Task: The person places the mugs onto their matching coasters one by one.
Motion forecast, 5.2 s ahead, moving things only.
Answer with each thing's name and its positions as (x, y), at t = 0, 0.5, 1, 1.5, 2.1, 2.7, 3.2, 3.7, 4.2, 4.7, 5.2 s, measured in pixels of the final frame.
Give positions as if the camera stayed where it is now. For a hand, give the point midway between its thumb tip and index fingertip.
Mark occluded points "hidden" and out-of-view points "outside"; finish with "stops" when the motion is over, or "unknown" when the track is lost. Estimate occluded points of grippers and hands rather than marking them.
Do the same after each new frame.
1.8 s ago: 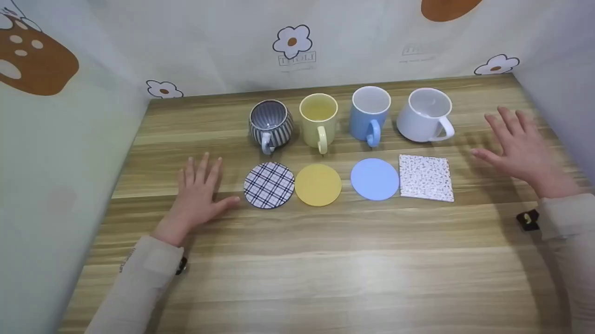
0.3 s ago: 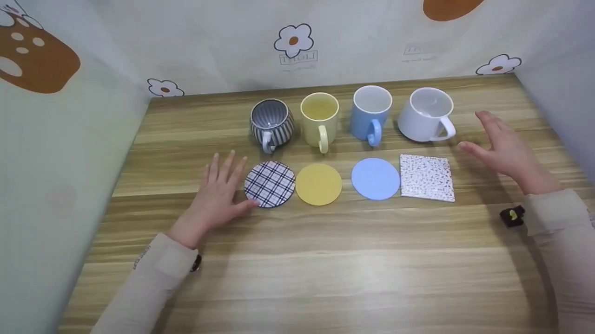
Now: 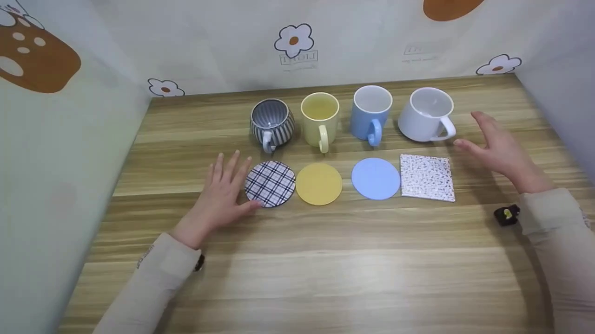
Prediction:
left hand: (252, 183) (259, 186) (265, 189) (272, 194) unknown
right hand: (462, 128) (458, 126) (458, 125) (461, 121) (460, 122) (461, 121) (461, 121) (458, 123) (455, 123) stops

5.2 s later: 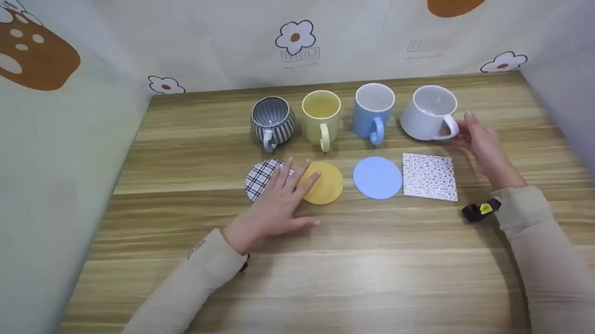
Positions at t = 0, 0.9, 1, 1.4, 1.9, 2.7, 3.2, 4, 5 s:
right hand: (454, 121) (452, 121) (450, 121) (449, 120) (445, 121) (435, 127) stops

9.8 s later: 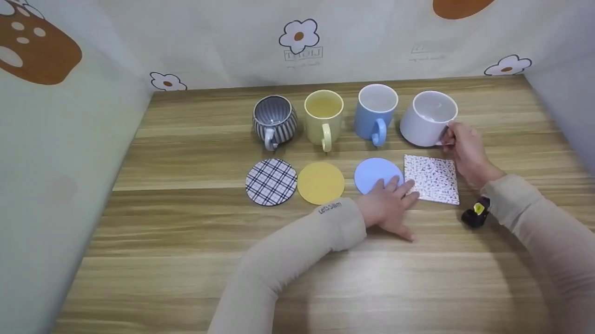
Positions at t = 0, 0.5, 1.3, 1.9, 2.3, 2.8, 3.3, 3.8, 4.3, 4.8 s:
white mug: (429, 119) (429, 120) (436, 118) (441, 121) (444, 126) (445, 130) (442, 136) (443, 140) (443, 145) (444, 149)
right hand: (445, 133) (447, 134) (455, 134) (464, 138) (468, 141) (469, 145) (468, 151) (468, 156) (468, 161) (470, 166)

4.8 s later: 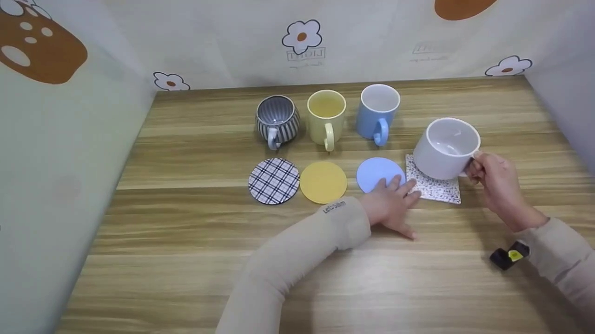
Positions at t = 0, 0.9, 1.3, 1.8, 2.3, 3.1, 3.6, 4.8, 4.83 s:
white mug: (446, 148) (447, 155) (446, 158) (445, 159) (445, 162) stops
right hand: (472, 165) (474, 171) (474, 173) (472, 176) (473, 178) (473, 181) (473, 181) (474, 186) (474, 186)

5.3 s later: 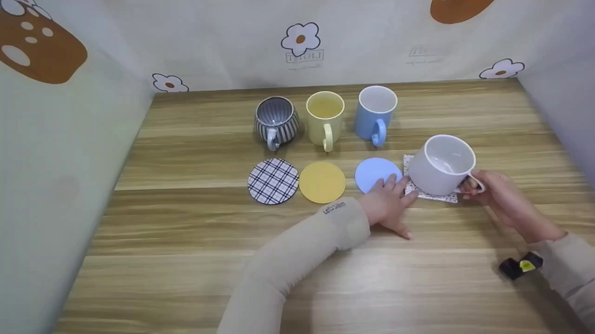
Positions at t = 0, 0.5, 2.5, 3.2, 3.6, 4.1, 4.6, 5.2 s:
right hand: (469, 183) (467, 182) (489, 170) (507, 168) (511, 166) (507, 165) (499, 161) (486, 153)

